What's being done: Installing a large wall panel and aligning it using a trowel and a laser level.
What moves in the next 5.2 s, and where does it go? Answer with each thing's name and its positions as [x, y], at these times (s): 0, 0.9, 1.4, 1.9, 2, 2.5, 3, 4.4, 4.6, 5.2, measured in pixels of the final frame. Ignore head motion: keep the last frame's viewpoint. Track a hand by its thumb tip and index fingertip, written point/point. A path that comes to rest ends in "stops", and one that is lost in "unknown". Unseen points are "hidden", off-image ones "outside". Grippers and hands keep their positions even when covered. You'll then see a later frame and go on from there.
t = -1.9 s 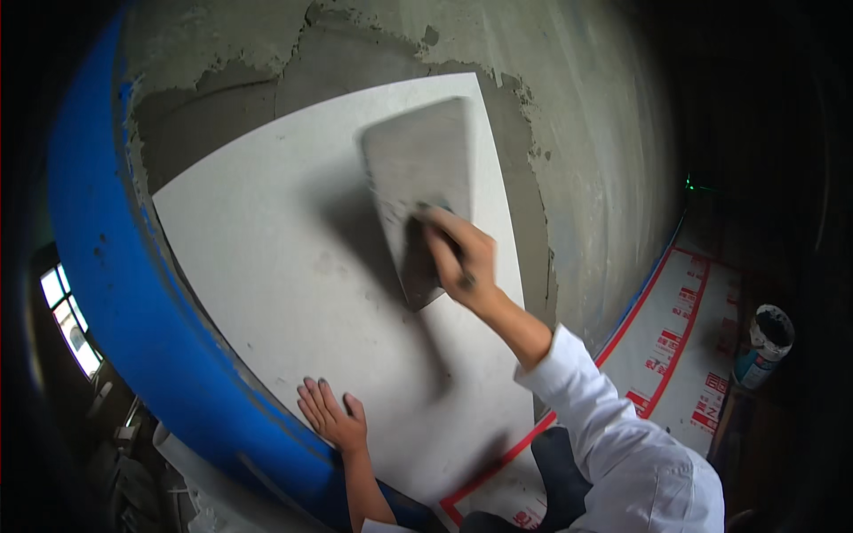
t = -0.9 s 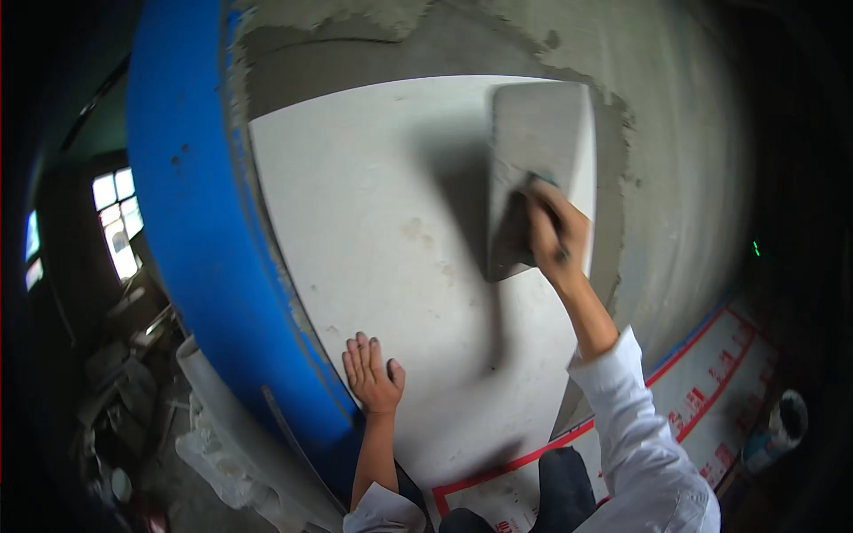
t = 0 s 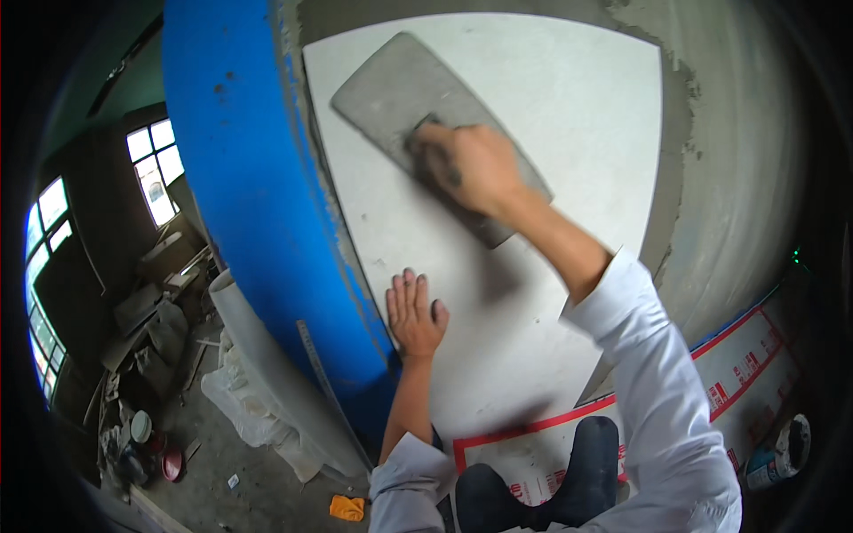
gray rectangular trowel (rubber float): [435, 137] [587, 393] [581, 397] [596, 387] [596, 399] [579, 437] [576, 379] [512, 412] [519, 395] [485, 414]
left hand: [442, 303]/[427, 279] [464, 252]/[441, 218] [683, 62]/[672, 31] [541, 144]/[532, 108] [519, 238]/[515, 203] [470, 300]/[459, 279] [457, 329]/[460, 303] [508, 434]/[508, 434] [503, 423]/[493, 419] [513, 380]/[483, 358]
right hand: [450, 158]/[436, 147] [600, 418]/[596, 409] [593, 422]/[587, 415] [604, 412]/[601, 396] [605, 423]/[599, 407] [593, 456]/[603, 435] [581, 384]/[594, 378] [532, 415]/[530, 431] [534, 422]/[530, 411] [499, 438]/[497, 426]

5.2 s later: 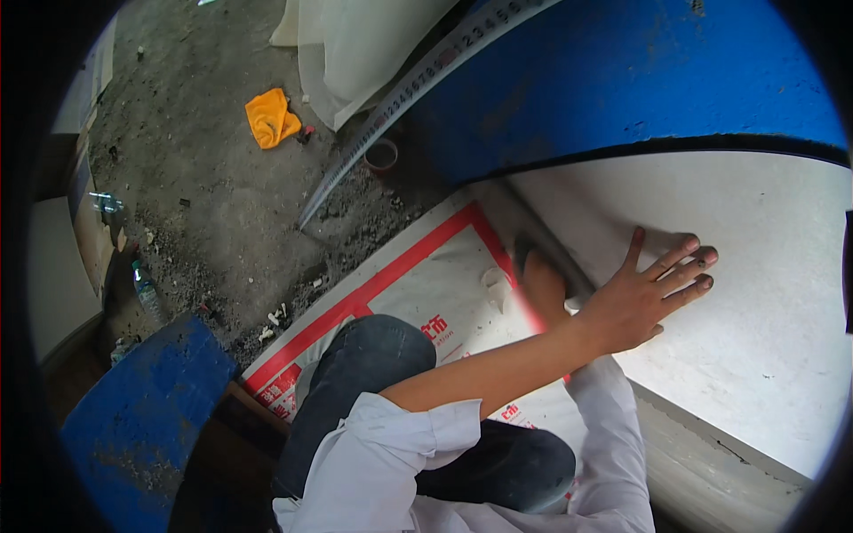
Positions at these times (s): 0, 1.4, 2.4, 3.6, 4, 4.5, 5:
gray rectangular trowel (rubber float): [536, 243] [513, 266] [516, 263] [663, 264] [707, 266] [795, 343] hidden
left hand: [660, 327]/[707, 283] [656, 315]/[700, 286] [655, 309]/[699, 284] [560, 265]/[548, 203] [567, 264]/[549, 204] [563, 254]/[540, 204] [560, 257]/[539, 200]
right hand: [506, 278]/[523, 266] [489, 282]/[508, 271] [502, 283]/[521, 277] [633, 314]/[656, 305] [677, 318]/[699, 308] [761, 368]/[772, 357] unknown

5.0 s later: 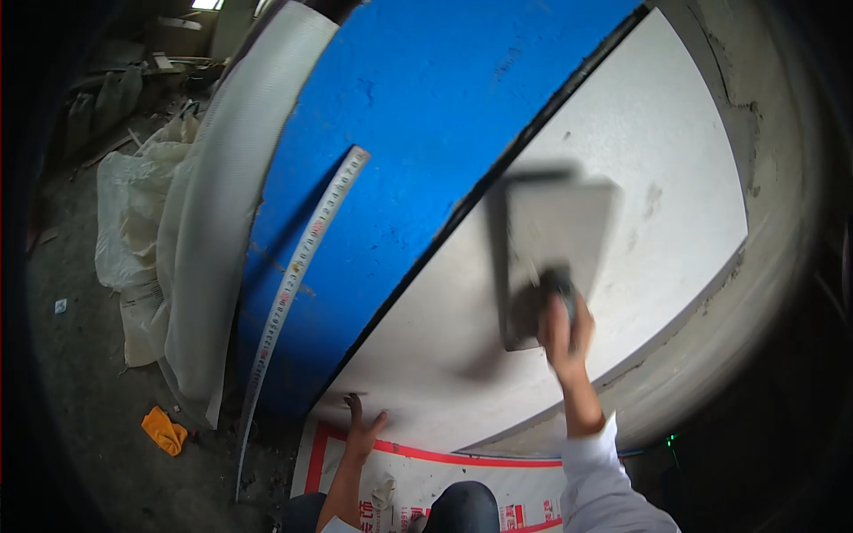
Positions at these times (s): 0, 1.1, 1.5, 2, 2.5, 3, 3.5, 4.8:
gray rectangular trowel (rubber float): [553, 264] [532, 362] [468, 432] [466, 424] [468, 417] [466, 423] outside [722, 319]
left hand: [390, 414]/[357, 392] [384, 414]/[378, 404] [433, 344]/[448, 318] [431, 354]/[463, 336] [415, 351]/[453, 346] [394, 334]/[431, 317] [350, 316]/[374, 287] [534, 248]/[567, 216]
right hand: [563, 311]/[555, 311] [513, 385]/[514, 390] [445, 442]/[449, 445] [437, 431]/[442, 435] [431, 418]/[436, 423] [429, 427]/[433, 433] outside [694, 317]/[686, 318]

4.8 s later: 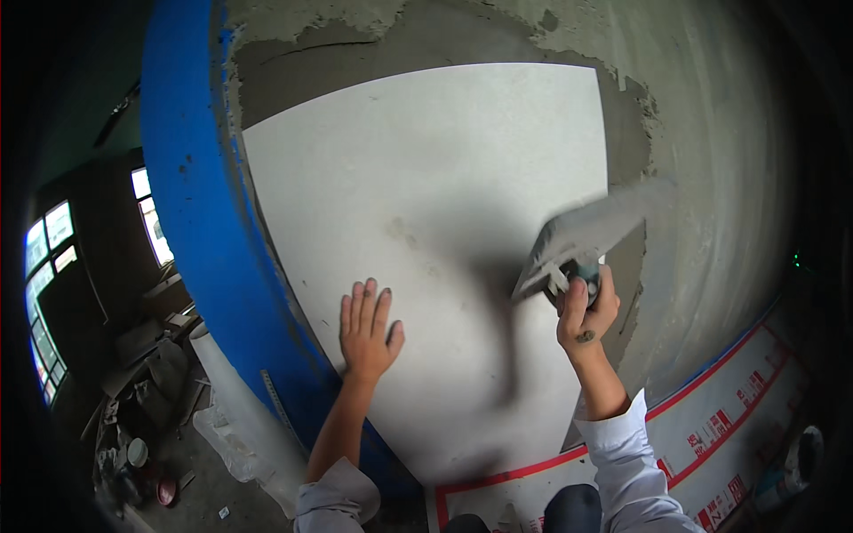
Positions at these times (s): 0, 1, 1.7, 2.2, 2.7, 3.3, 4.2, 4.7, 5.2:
gray rectangular trowel (rubber float): [584, 240] outside stops
left hand: [394, 320]/[381, 289] [363, 347]/[340, 324] [387, 384]/[360, 375] [438, 515]/[433, 510] outside outside outside unknown
right hand: [559, 260]/[563, 260] outside outside outside [613, 469]/[612, 476] [603, 443]/[612, 448] [379, 499]/[398, 496] [190, 474]/[200, 477] [152, 460]/[161, 473]

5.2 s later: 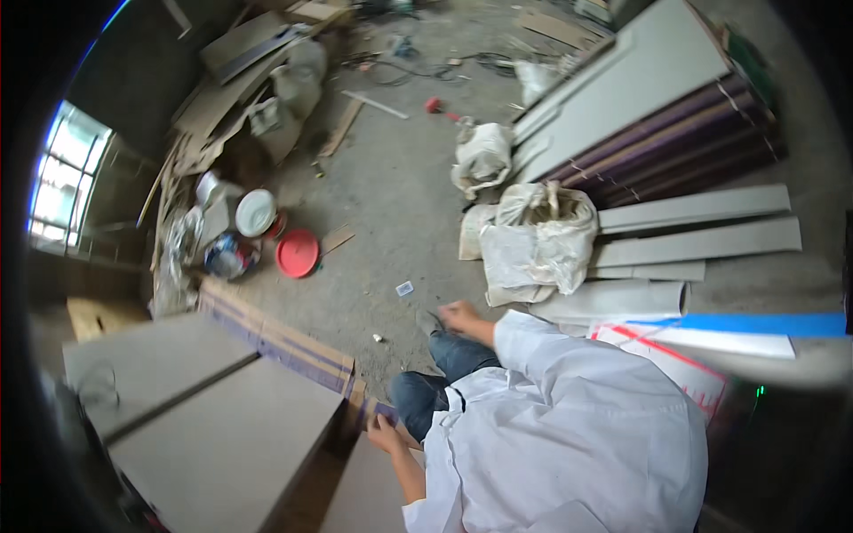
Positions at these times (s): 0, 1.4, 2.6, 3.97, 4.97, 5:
teal and black laser level: [484, 452] [484, 452] [483, 431] [713, 420] [675, 434] [673, 435]
left hand: [382, 396]/[379, 393] [471, 322]/[467, 315] [486, 378]/[477, 367] [717, 412]/[715, 400] [659, 429]/[667, 426] [657, 432]/[665, 429]
right hand: [444, 299]/[450, 309] [436, 444]/[430, 443] [478, 428]/[471, 438] [711, 425]/[702, 416] [683, 442]/[680, 426] [682, 443]/[678, 428]

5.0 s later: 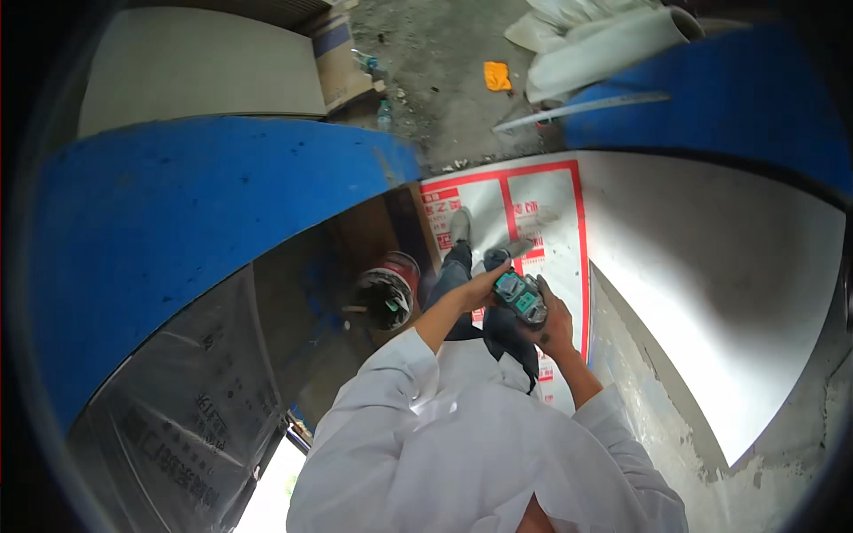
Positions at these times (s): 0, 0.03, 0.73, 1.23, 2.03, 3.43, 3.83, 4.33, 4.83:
teal and black laser level: [520, 296] [517, 294] [507, 236] [470, 199] [481, 198] [434, 195] stops
left hand: [508, 260]/[521, 279] [501, 259]/[515, 278] [494, 254]/[486, 248] [452, 208]/[451, 207] [480, 198]/[476, 182] [430, 196]/[439, 196] [430, 197]/[436, 198] [419, 200]/[420, 201] [434, 200]/[414, 194]
right hand: [520, 323]/[541, 276] [516, 320]/[537, 273] [497, 251]/[523, 224] [476, 209]/[488, 188] [484, 197]/[495, 186] [431, 203]/[443, 181] [433, 203]/[444, 183] [454, 203]/[459, 188] [543, 244]/[547, 231]

